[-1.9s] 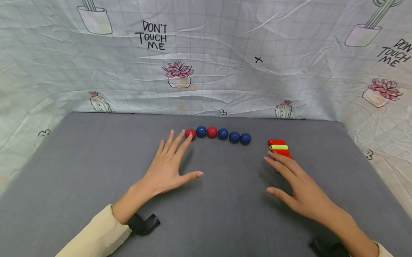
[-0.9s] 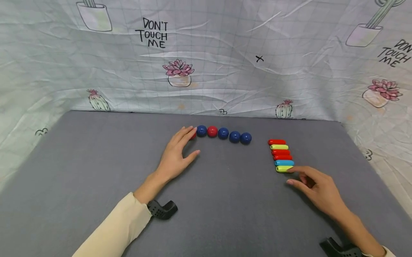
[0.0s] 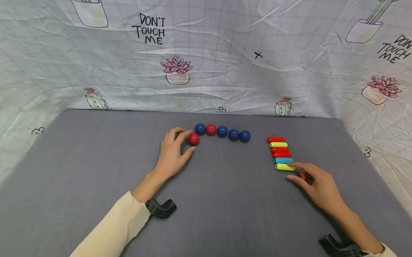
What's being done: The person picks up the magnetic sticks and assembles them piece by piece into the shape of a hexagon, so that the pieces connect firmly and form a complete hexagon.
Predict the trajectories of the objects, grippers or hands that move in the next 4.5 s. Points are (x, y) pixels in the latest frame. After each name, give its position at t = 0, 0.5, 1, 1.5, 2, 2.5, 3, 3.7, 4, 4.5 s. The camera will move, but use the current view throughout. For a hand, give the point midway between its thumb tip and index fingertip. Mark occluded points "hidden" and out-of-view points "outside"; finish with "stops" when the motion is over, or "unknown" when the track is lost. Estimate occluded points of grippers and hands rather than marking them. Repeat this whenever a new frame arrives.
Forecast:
red magnetic ball: (194, 139) (197, 145) (195, 146) (198, 149) (206, 163) (206, 164) (207, 167) (201, 174) (197, 174) (195, 172)
yellow magnetic stick: (285, 167) (287, 169) (289, 168) (271, 159) (242, 160) (225, 166) (225, 168) (218, 170) (212, 168) (211, 165)
left hand: (192, 140) (198, 147) (196, 148) (199, 151) (208, 164) (207, 165) (209, 168) (212, 172) (210, 171) (209, 169)
right hand: (289, 174) (291, 175) (291, 172) (275, 163) (245, 164) (227, 168) (227, 170) (220, 170) (215, 166) (234, 142)

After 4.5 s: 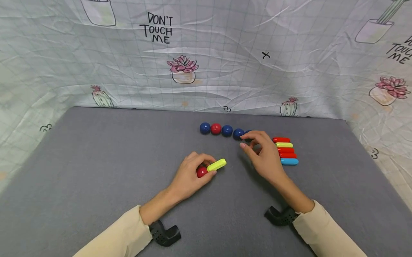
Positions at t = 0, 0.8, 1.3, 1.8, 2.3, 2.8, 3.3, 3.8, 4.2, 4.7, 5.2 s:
yellow magnetic stick: (217, 165) (216, 165) (216, 165) (216, 165) (216, 165) (216, 164) (216, 164) (214, 166) (212, 165) (208, 166) (205, 166)
dark blue magnetic ball: (248, 133) (250, 142) (248, 145) (244, 143) (236, 150) (232, 156) (231, 158) (229, 159) (227, 159) (224, 163) (220, 164)
right hand: (239, 142) (248, 141) (243, 145) (241, 144) (233, 152) (229, 159) (227, 161) (226, 162) (227, 162) (224, 165) (224, 164)

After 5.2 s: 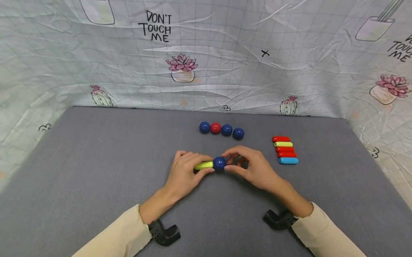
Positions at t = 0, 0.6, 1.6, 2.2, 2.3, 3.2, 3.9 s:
yellow magnetic stick: (204, 166) (204, 163) (205, 165) (197, 163) stops
dark blue magnetic ball: (220, 163) (217, 163) (218, 165) (211, 156) (210, 154) (210, 153) (212, 156)
red magnetic stick: (281, 139) (281, 139) (281, 139) (281, 139) (281, 139) (273, 136) (241, 152)
left hand: (213, 166) (213, 162) (217, 165) (210, 158) (209, 156) (208, 155) (211, 158)
right hand: (224, 164) (273, 146) (286, 139) (286, 138) (285, 138) (275, 135) (242, 150)

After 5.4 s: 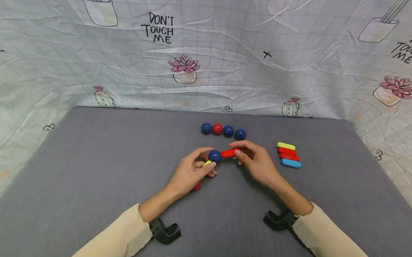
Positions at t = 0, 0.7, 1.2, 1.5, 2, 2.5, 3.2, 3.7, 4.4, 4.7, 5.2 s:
red magnetic ball: (196, 186) (189, 201) (190, 202) (191, 202) (191, 206) stops
yellow magnetic stick: (207, 165) (197, 186) (197, 187) (195, 187) stops
dark blue magnetic ball: (215, 156) (204, 166) (204, 166) (199, 165) (195, 165) stops
red magnetic stick: (230, 153) (220, 160) (219, 161) (215, 157) (209, 155) stops
dark blue magnetic ball: (240, 134) (240, 134) (240, 134) (240, 134) (239, 134) (239, 137) (239, 139) (238, 137) (228, 141) (225, 143) (224, 146)
right hand: (231, 150) (223, 157) (223, 156) (231, 148) (238, 135) (238, 137) (238, 139) (238, 136) (228, 140) (225, 142) (223, 144)

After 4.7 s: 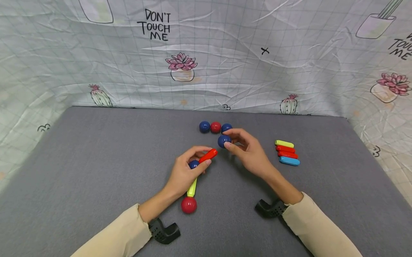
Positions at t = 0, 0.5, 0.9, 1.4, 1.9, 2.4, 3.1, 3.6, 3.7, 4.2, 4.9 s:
red magnetic ball: (189, 205) (189, 205) (190, 206) (201, 217) (211, 221) stops
yellow magnetic stick: (192, 187) (192, 187) (192, 187) (199, 195) (205, 200) stops
dark blue magnetic ball: (194, 165) (194, 165) (194, 165) (199, 178) (199, 183) stops
red magnetic stick: (208, 156) (208, 156) (208, 156) (209, 160) (206, 166) stops
dark blue magnetic ball: (224, 141) (222, 144) (221, 146) (216, 148) (213, 150) (211, 150) stops
right hand: (224, 140) (222, 143) (220, 145) (217, 148) (216, 149) (222, 147) (278, 155) (287, 160) stops

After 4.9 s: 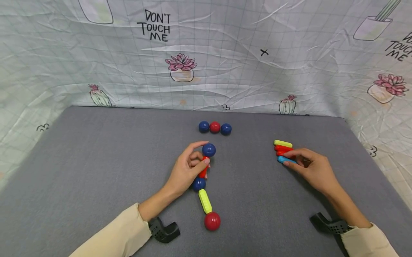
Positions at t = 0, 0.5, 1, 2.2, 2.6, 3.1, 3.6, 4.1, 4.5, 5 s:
red magnetic ball: (212, 221) (212, 222) (212, 222) hidden (212, 222) (212, 223) (212, 223) (219, 230) stops
yellow magnetic stick: (205, 201) (205, 202) (205, 202) hidden (205, 202) (205, 202) (205, 203) (208, 210) stops
dark blue magnetic ball: (199, 184) (199, 185) (199, 185) hidden (200, 185) (199, 185) (199, 185) (199, 193) (194, 197) (193, 197)
red magnetic stick: (204, 168) (204, 168) (204, 168) hidden (205, 169) (204, 168) (205, 168) (203, 176) (196, 181) (194, 181)
dark blue magnetic ball: (209, 150) (209, 151) (210, 151) hidden (210, 151) (210, 151) (210, 151) (206, 157) (196, 159) (194, 160)
light blue magnetic stick: (287, 161) (286, 163) (282, 164) (262, 146) (248, 147) (233, 149) (227, 152) (222, 155) (212, 154) (210, 154)
right hand: (285, 161) (283, 164) (280, 165) (259, 149) (244, 148) (229, 150) (223, 153) (219, 155) (209, 155) (221, 147)

